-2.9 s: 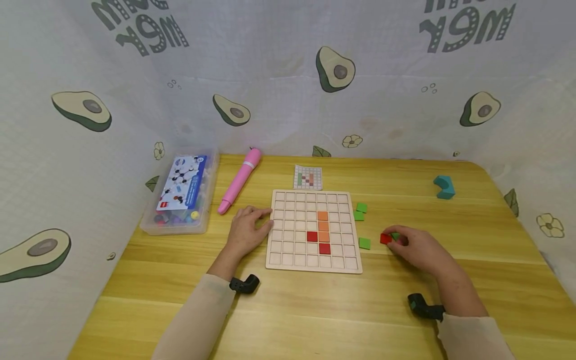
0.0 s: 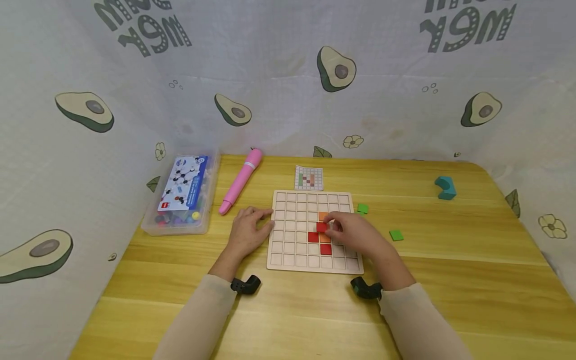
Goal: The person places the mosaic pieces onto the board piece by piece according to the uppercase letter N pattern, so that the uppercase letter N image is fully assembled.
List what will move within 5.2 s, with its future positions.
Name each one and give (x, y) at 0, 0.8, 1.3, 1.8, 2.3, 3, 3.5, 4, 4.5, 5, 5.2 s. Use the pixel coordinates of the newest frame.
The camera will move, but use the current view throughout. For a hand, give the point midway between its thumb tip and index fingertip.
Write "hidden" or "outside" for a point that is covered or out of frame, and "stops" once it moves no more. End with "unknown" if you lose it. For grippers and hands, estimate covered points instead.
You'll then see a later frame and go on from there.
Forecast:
red square tile: (322, 227) (306, 227) (302, 226) stops
right hand: (335, 230) (319, 228) (316, 227) (318, 228) (343, 227) (373, 235) (378, 247) (379, 245) stops

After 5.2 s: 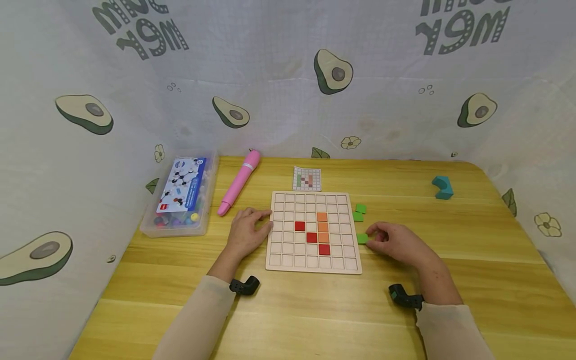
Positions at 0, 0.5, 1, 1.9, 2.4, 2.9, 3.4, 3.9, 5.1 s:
green square tile: (363, 239) (360, 232) (343, 225) (310, 217) (295, 216) (290, 215) stops
right hand: (378, 241) (375, 234) (357, 228) (323, 221) (308, 218) (302, 217) (302, 218) (316, 218) (380, 226)

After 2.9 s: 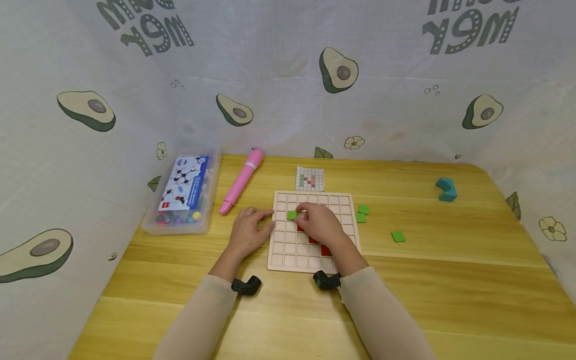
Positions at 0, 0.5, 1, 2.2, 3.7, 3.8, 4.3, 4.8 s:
right hand: (305, 217) (304, 218) (319, 218) (383, 227) (411, 241) (412, 241) (412, 241) (404, 238)

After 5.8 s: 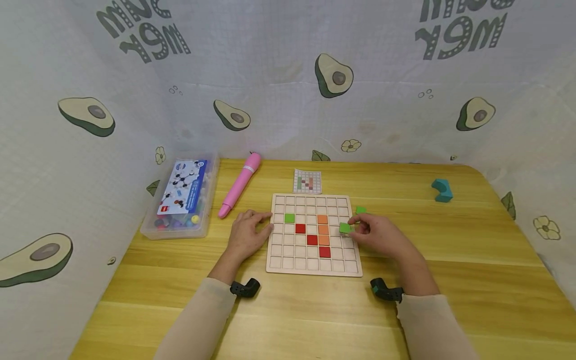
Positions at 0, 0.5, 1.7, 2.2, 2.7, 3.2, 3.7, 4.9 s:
green square tile: (346, 229) (318, 230) (290, 227) stops
right hand: (360, 231) (333, 234) (303, 229) (303, 228) (327, 221) (361, 219) (372, 221) (376, 225)

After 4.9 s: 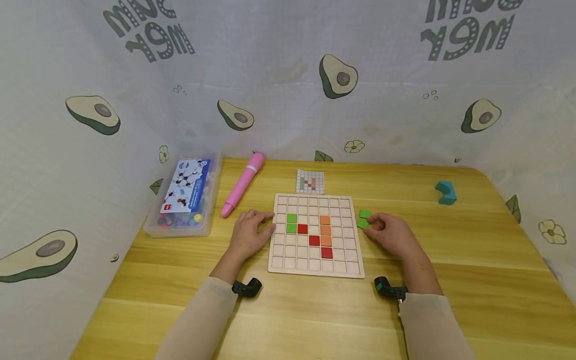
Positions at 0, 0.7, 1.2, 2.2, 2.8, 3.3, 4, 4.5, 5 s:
green square tile: (363, 223) (357, 220) (340, 226) (311, 240) (296, 241) (292, 240) stops
right hand: (378, 228) (372, 224) (356, 230) (325, 244) (309, 244) (304, 243) (304, 243) (322, 231) (356, 218)

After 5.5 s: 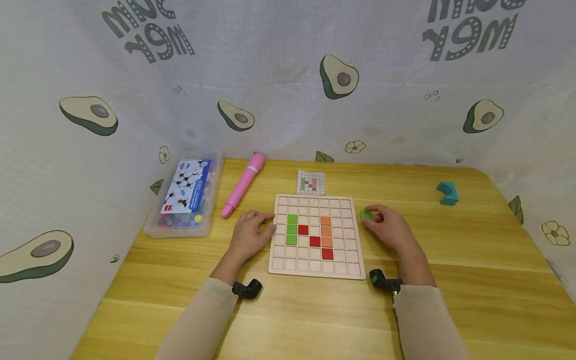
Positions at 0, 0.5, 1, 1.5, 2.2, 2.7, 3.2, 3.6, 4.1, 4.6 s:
green square tile: (365, 215) (365, 215) (365, 215) (362, 213) (346, 217) (327, 225) (314, 233) (303, 242) (297, 250) (293, 251)
right hand: (376, 215) (381, 216) (381, 218) (378, 215) (361, 220) (342, 229) (329, 238) (318, 248) (310, 254) (306, 256)

